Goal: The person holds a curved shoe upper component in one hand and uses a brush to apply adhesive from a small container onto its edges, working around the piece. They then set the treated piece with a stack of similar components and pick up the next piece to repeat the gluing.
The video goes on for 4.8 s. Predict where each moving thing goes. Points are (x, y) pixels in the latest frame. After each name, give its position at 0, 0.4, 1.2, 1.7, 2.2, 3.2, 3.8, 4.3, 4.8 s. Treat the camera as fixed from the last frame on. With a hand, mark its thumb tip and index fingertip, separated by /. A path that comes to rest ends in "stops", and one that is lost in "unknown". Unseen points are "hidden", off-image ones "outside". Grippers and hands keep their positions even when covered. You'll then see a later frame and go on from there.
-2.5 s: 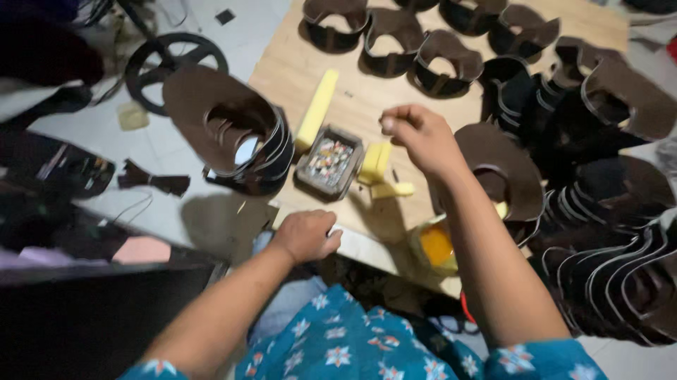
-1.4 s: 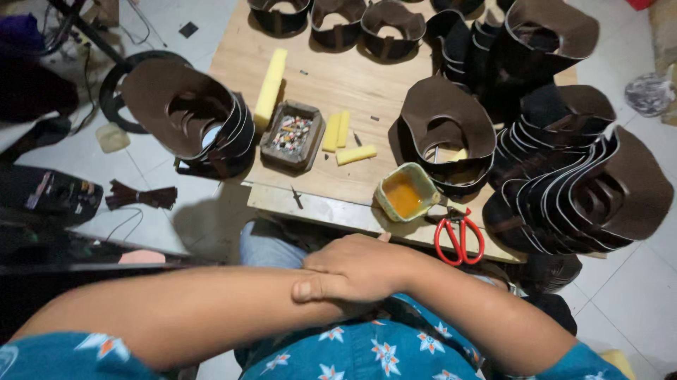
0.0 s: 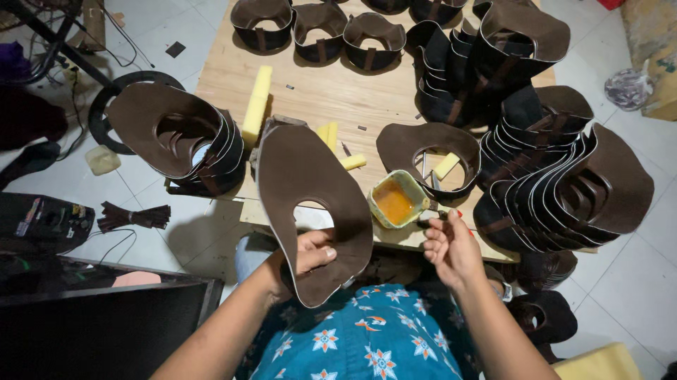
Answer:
brown and black shoe upper: (312, 206) (344, 229) (300, 198) (293, 200) (334, 208) (310, 257) (319, 263) (334, 261) (326, 266)
glue brush with red-tipped handle: (438, 214) (446, 206) (420, 201) (444, 212) (422, 214) (422, 224) (408, 236) (419, 235) (405, 239)
left hand: (334, 253)/(350, 240) (326, 252)/(337, 231) (306, 225)/(308, 223) (317, 220)/(330, 230) (348, 228)/(343, 227) (351, 248)/(354, 218) (355, 244)/(352, 214) (352, 233)/(352, 210) (354, 231)/(360, 226)
right hand: (454, 207)/(434, 219) (452, 188)/(440, 195) (412, 207)/(417, 199) (436, 214)/(432, 208) (399, 224)/(403, 211) (398, 236)/(401, 227) (381, 246)/(383, 238) (389, 240)/(394, 234) (379, 248)/(381, 237)

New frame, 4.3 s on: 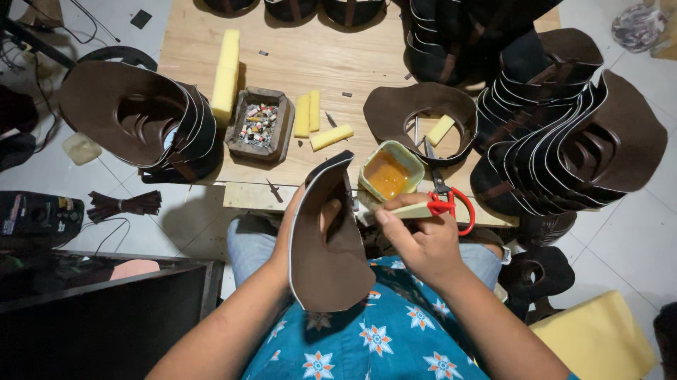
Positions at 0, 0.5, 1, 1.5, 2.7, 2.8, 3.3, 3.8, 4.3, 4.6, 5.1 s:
brown and black shoe upper: (326, 241) (318, 246) (321, 253) (284, 237) (306, 246) (310, 246) (316, 246) (327, 239) (308, 233) (306, 238) (332, 226)
glue brush with red-tipped handle: (410, 211) (396, 216) (415, 172) (424, 178) (392, 210) (399, 206) (410, 206) (400, 207) (398, 182) (422, 185) (414, 178)
left hand: (342, 211)/(340, 186) (344, 208)/(350, 201) (330, 202)/(327, 179) (322, 225)/(321, 199) (345, 221)/(339, 202) (329, 206)/(332, 205) (334, 194)/(328, 199) (332, 203)/(327, 176) (307, 184)/(302, 179) (328, 210)/(317, 195) (347, 201)/(333, 212)
right hand: (380, 216)/(385, 209) (371, 225)/(372, 214) (400, 179)/(405, 168) (412, 181)/(417, 170) (377, 222)/(377, 215) (380, 217)/(378, 209) (388, 213)/(389, 202) (384, 211)/(385, 205) (387, 185)/(395, 177) (411, 190)/(413, 178) (399, 184)/(399, 172)

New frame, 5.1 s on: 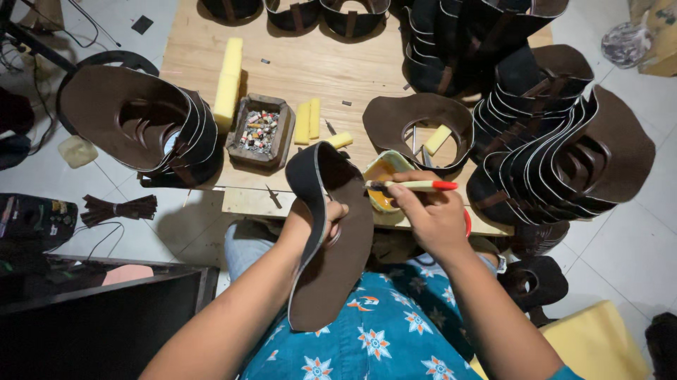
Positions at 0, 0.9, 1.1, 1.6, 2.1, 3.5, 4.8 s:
brown and black shoe upper: (330, 232) (321, 235) (326, 225) (338, 236) (292, 164) (343, 209) (332, 175)
glue brush with red-tipped handle: (411, 186) (418, 200) (414, 195) (406, 202) (439, 195) (442, 184) (441, 197)
left hand: (345, 208)/(331, 218) (334, 225)/(344, 204) (344, 211)/(339, 211) (354, 216)/(361, 208) (294, 159)/(315, 131) (364, 210)/(355, 211) (335, 182)/(349, 167)
right hand: (397, 192)/(397, 180) (399, 205)/(398, 197) (395, 201)/(394, 188) (385, 201)/(387, 186) (424, 195)/(423, 184) (427, 187)/(420, 175) (422, 198)/(418, 190)

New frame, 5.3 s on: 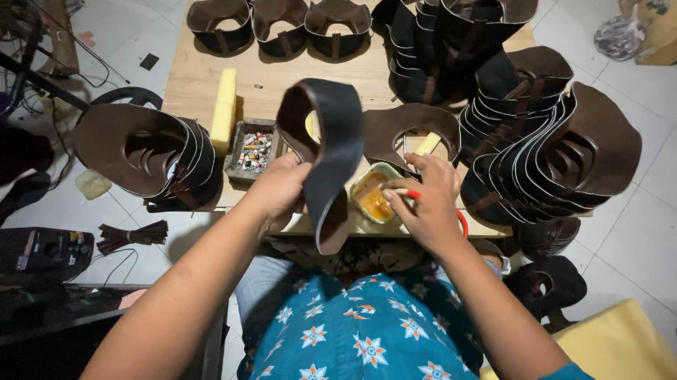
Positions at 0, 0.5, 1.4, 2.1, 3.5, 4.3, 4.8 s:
brown and black shoe upper: (328, 158) (331, 164) (322, 147) (297, 186) (316, 265) (327, 257) (315, 255)
glue brush with red-tipped handle: (400, 191) (427, 192) (404, 193) (408, 188) (397, 178) (382, 163) (388, 188)
left hand: (319, 168)/(323, 170) (345, 173)/(349, 177) (322, 164)/(332, 156) (323, 186)/(333, 181) (335, 210)/(338, 187) (326, 217)/(326, 197) (309, 214)/(314, 199)
right hand: (389, 197)/(393, 187) (415, 194)/(407, 188) (388, 197)/(380, 193) (392, 186)/(385, 183) (379, 202)/(389, 159) (364, 200)/(372, 144) (374, 200)/(378, 191)

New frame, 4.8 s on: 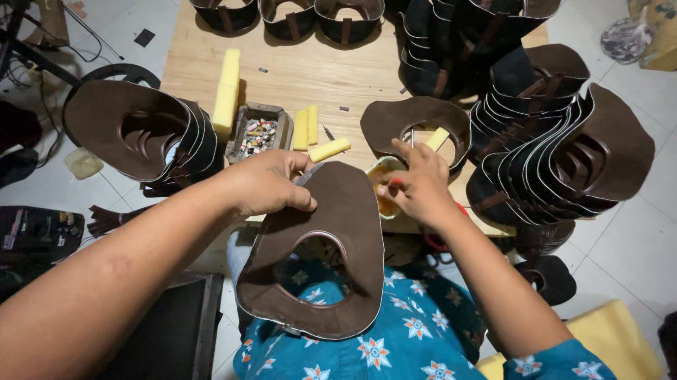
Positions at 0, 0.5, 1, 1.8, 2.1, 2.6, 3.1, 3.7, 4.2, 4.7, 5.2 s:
brown and black shoe upper: (317, 248) (323, 249) (341, 253) (334, 251) (323, 249) (338, 254) (322, 183) (313, 214) (340, 228) (339, 221) (363, 203)
glue brush with red-tipped handle: (392, 183) (447, 164) (435, 162) (439, 165) (443, 177) (421, 179) (430, 160) (428, 188) (432, 182) (434, 195) (436, 168)
left hand: (313, 206)/(319, 190) (328, 206)/(342, 182) (353, 208)/(367, 196) (341, 207)/(362, 187) (326, 205)/(346, 183) (345, 207)/(349, 205) (298, 174)/(308, 168) (304, 181)/(310, 181) (340, 198)/(355, 182) (331, 187)/(345, 167) (334, 138)/(354, 134)
right hand: (378, 193)/(382, 185) (422, 175)/(422, 161) (408, 172)/(408, 161) (413, 173)/(413, 162) (415, 184)/(416, 177) (392, 184)/(392, 169) (415, 166)/(422, 159) (412, 192)/(414, 187) (411, 183)/(408, 171) (416, 200)/(415, 187) (408, 200)/(434, 149)

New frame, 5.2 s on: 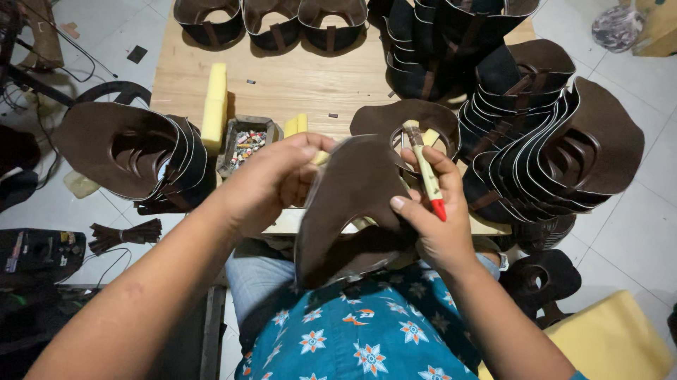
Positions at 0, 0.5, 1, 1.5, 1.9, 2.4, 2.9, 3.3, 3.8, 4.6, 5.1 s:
brown and black shoe upper: (352, 211) (348, 242) (334, 240) (330, 242) (335, 248) (307, 233) (309, 218) (322, 225) (321, 208) (326, 202) (329, 215)
glue brush with red-tipped handle: (425, 171) (401, 197) (429, 189) (428, 214) (420, 173) (395, 188) (432, 196) (430, 190) (423, 195) (424, 197) (430, 178)
left hand: (317, 149)/(339, 144) (354, 203)/(352, 164) (347, 212)/(357, 196) (343, 211)/(351, 201) (348, 223)/(358, 208) (327, 230)/(319, 202) (335, 222)/(322, 217) (351, 231)/(355, 223) (349, 213)/(352, 203) (354, 205)/(351, 207) (339, 237)/(345, 210)
right hand: (398, 205)/(422, 152) (389, 214)/(398, 181) (431, 182)/(415, 178) (418, 209)/(407, 209) (410, 173)/(401, 165) (380, 196)/(384, 184) (416, 193)/(411, 188) (413, 191)/(408, 186) (403, 199)/(399, 191) (404, 198)/(401, 191) (417, 178)/(409, 166)

